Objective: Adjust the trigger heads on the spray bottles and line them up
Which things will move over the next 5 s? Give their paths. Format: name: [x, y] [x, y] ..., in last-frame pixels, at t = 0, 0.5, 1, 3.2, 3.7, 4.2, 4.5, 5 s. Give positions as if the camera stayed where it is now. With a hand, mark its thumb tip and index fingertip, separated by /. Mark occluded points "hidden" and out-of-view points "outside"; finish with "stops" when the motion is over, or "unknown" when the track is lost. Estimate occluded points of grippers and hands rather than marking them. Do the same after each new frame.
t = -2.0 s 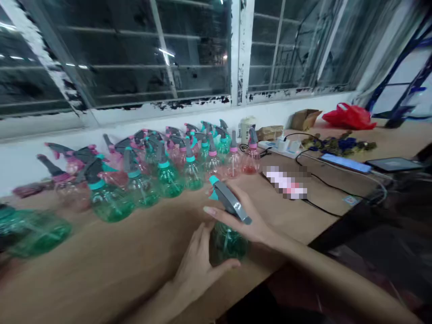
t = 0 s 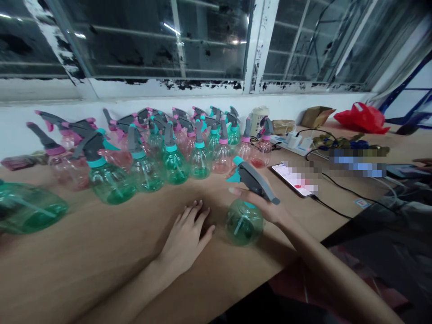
green spray bottle with grey and teal trigger: [245, 212] [245, 223] [246, 227] [233, 241] [230, 243] [231, 259] [238, 268] [163, 296]
left hand: [211, 227]/[209, 210] [211, 226]/[209, 210] [212, 226]/[208, 209] [212, 228]/[210, 211] [212, 228]/[210, 212] [209, 226]/[212, 215] [212, 246]/[219, 227] [190, 285]/[173, 241]
right hand: [232, 193]/[234, 182] [232, 197]/[236, 198] [234, 206]/[233, 191] [223, 210]/[226, 205] [221, 213]/[220, 193] [214, 218]/[218, 209] [215, 223]/[217, 203] [130, 263]/[162, 208]

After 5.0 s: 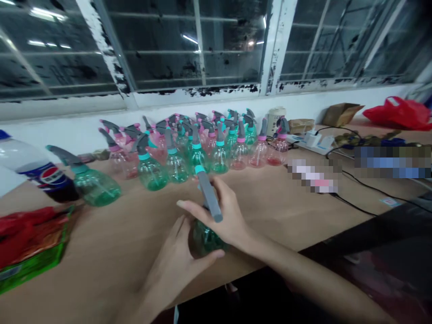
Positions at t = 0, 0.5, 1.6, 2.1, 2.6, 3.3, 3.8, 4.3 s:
green spray bottle with grey and teal trigger: [208, 225] hidden [115, 177] [127, 175] stops
green spray bottle with grey and teal trigger: [150, 168] [150, 168] [150, 168] [168, 180] [190, 193] [257, 200] [233, 207] [212, 207]
right hand: [182, 213]/[197, 184] [197, 245]/[200, 227] [239, 225]/[240, 224] [240, 222]/[242, 221] [240, 226]/[241, 216] [250, 186]/[259, 161] [226, 235]/[234, 190] [228, 219]/[222, 192]

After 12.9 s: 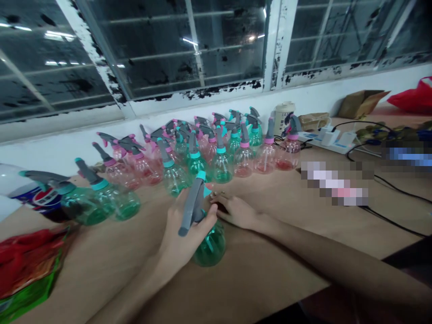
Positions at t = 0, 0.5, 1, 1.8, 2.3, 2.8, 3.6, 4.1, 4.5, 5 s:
green spray bottle with grey and teal trigger: [206, 232] [145, 206] [149, 187] [146, 183] stops
green spray bottle with grey and teal trigger: [173, 175] [173, 175] [173, 175] [173, 175] [178, 182] [202, 224] [212, 220] [203, 209] [197, 201] [203, 200]
left hand: [207, 206]/[202, 193] [143, 183]/[140, 184] [145, 163]/[143, 164] [171, 191]/[162, 173] [180, 173]/[169, 168] [205, 228]/[200, 205] [218, 197]/[215, 190] unknown
right hand: [214, 212]/[210, 204] [214, 214]/[211, 208] [214, 215]/[212, 208] [215, 214]/[211, 208] [214, 211]/[212, 203] [221, 194]/[221, 190] [223, 193]/[223, 188] [222, 193]/[222, 188] [212, 212]/[213, 196] [195, 233]/[207, 192]

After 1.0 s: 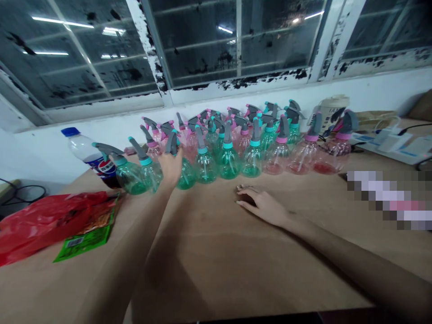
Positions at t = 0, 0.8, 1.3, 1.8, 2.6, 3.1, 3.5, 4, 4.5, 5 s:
green spray bottle with grey and teal trigger: [205, 162] [205, 162] [208, 167] [232, 208] [243, 207] [234, 195] [228, 186] [233, 187] stops
left hand: [182, 145]/[179, 146] [205, 173]/[198, 155] [212, 159]/[202, 152] [237, 212]/[233, 190] [253, 185]/[249, 178] unknown
right hand: [240, 203]/[237, 196] [240, 203]/[237, 196] [240, 200]/[238, 192] [249, 184]/[249, 181] [251, 184]/[252, 179] [251, 184]/[250, 179] [242, 199]/[242, 184] [225, 215]/[237, 180] [225, 211]/[238, 186] [222, 211]/[239, 183]

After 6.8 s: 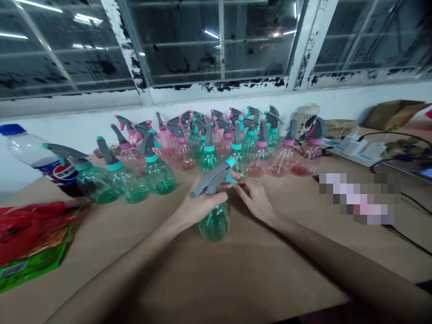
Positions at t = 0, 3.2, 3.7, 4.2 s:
green spray bottle with grey and teal trigger: [214, 212] [224, 216] [226, 214] [227, 215]
left hand: [228, 194]/[240, 180] [231, 196]/[229, 200] [233, 195]/[231, 200] [241, 194]/[238, 194]

